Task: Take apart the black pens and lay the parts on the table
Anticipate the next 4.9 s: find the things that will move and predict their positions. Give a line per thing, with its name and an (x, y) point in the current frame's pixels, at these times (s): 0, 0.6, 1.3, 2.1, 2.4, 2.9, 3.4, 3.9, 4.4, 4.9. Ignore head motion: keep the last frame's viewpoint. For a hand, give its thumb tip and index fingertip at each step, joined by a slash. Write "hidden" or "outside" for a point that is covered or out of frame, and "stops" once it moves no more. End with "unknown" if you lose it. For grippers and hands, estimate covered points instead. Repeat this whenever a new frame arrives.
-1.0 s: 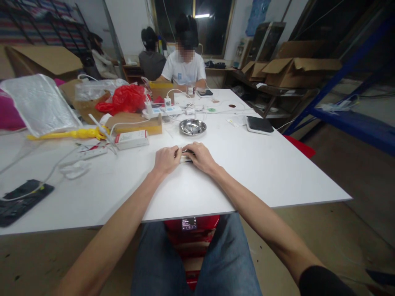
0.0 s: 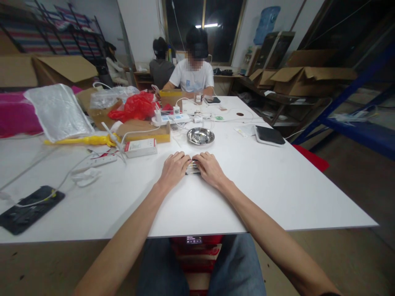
black pen with clear barrel: (190, 160) (190, 175) (189, 194) stops
thin pen refill: hidden (192, 151) hidden hidden (202, 186) (202, 188) stops
left hand: (192, 161)/(190, 164) (186, 156)/(187, 162) (193, 173)/(197, 170) (193, 171)/(191, 171) (192, 170)/(191, 170) (192, 178)/(194, 179) (190, 181)/(190, 185) (188, 173)/(189, 176) (190, 164)/(190, 165) (181, 166)/(184, 167)
right hand: (196, 162)/(192, 162) (204, 154)/(203, 160) (208, 163)/(209, 172) (197, 190)/(195, 194) (199, 183)/(198, 185) (201, 187)/(198, 187) (204, 177)/(199, 173) (204, 173)/(200, 171) (199, 160)/(198, 166) (195, 165)/(193, 163)

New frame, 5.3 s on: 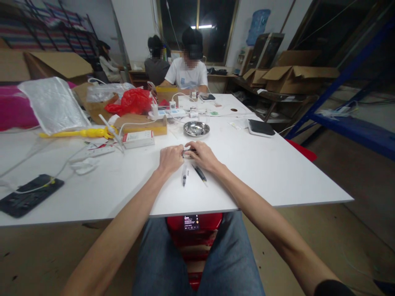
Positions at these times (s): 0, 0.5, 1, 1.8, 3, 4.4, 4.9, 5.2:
black pen with clear barrel: (186, 149) (187, 144) (188, 146) (186, 148) (170, 153) (182, 178) stops
thin pen refill: hidden hidden hidden (191, 147) (184, 145) hidden (195, 171) (195, 171)
left hand: (179, 153)/(182, 154) (178, 148)/(182, 146) (180, 150)/(184, 147) (187, 147)/(181, 151) (178, 146)/(179, 151) (183, 161)/(182, 161) (180, 156)/(180, 157) (180, 155)/(180, 157)
right hand: (186, 151)/(186, 150) (188, 143)/(189, 146) (190, 146)/(189, 148) (197, 147)/(191, 147) (192, 167)/(190, 171) (193, 163)/(198, 165) (190, 219)/(200, 212) (185, 215)/(195, 210)

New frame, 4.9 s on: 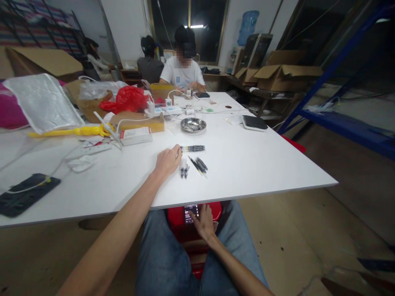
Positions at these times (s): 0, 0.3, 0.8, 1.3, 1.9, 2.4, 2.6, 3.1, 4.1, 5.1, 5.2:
black pen with clear barrel: (191, 146) (191, 146) (191, 146) (191, 146) (191, 146) (191, 146) (191, 146) (191, 146) (188, 145) (186, 143) (185, 141)
right hand: (191, 214)/(200, 207) (185, 211)/(195, 206) (189, 210)/(198, 204) (196, 206)/(194, 204) (195, 222)/(187, 219) (205, 133)/(199, 133) (198, 145)/(190, 144) (196, 150)/(196, 150) (191, 144)/(192, 152) (189, 142)/(187, 145) (189, 142)/(186, 143)

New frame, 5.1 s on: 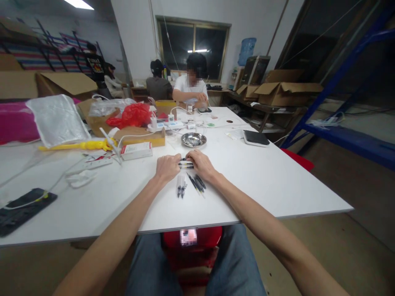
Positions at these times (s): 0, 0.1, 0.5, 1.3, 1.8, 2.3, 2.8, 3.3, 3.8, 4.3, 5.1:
black pen with clear barrel: (184, 160) (183, 158) (182, 159) (183, 159) (182, 158) (183, 159) (183, 160) (184, 156) (174, 156) (168, 157) (172, 158)
left hand: (175, 162)/(177, 162) (173, 163)/(176, 163) (174, 163)/(176, 164) (175, 162)/(178, 162) (173, 162)/(179, 161) (175, 162)/(179, 162) (175, 163)/(178, 163) (183, 159)/(183, 159) (173, 158)/(176, 160) (167, 158)/(171, 161) (172, 159)/(175, 163)
right hand: (188, 157)/(186, 160) (188, 157)/(185, 158) (181, 162)/(180, 160) (183, 159)/(181, 158) (185, 158)/(182, 158) (187, 159)/(183, 160) (186, 159)/(183, 161) (189, 160)/(183, 159) (197, 154)/(194, 157) (184, 169)/(185, 173) (186, 180)/(186, 181)

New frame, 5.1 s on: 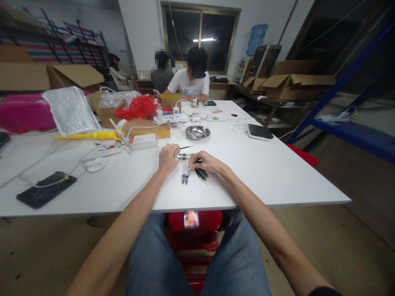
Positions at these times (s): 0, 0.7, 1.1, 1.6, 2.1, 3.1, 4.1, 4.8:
black pen with clear barrel: (177, 149) (180, 150) (182, 151) (186, 153) (186, 156) (181, 149) (172, 174) (172, 174)
black pen with clear barrel: (185, 155) (185, 155) (185, 155) (185, 155) (185, 155) (185, 155) (195, 149) (183, 145)
thin pen refill: (185, 147) (188, 147) (190, 148) (192, 150) (197, 160) (195, 173) stops
left hand: (177, 150)/(180, 154) (180, 150)/(182, 155) (182, 151)/(184, 155) (188, 152)/(190, 156) (188, 158)/(185, 159) (183, 151)/(184, 147) (187, 153)/(187, 147) (179, 148)/(181, 147)
right hand: (190, 169)/(190, 169) (206, 158)/(202, 159) (204, 160)/(203, 161) (195, 150)/(191, 148) (194, 152)/(195, 143) (193, 155)/(190, 154) (198, 151)/(196, 153) (190, 230)/(183, 228)

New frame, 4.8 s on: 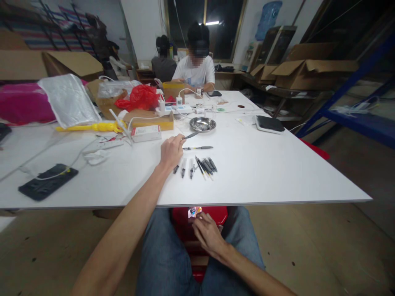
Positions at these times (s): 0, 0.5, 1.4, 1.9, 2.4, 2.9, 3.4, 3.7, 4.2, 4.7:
left hand: (183, 140)/(185, 140) (182, 140)/(184, 140) (179, 143)/(186, 143) (179, 139)/(184, 138) (184, 139)/(189, 139) (184, 143)/(190, 143) (183, 145)/(191, 143) (192, 140)/(192, 141) stops
right hand: (194, 225)/(187, 223) (207, 214)/(199, 208) (194, 137)/(193, 144) (190, 136)/(187, 132) (192, 133)/(192, 134) (192, 137)/(193, 142) (193, 140)/(193, 143) (196, 140)/(193, 141) (199, 139)/(193, 143) (195, 139)/(193, 141)

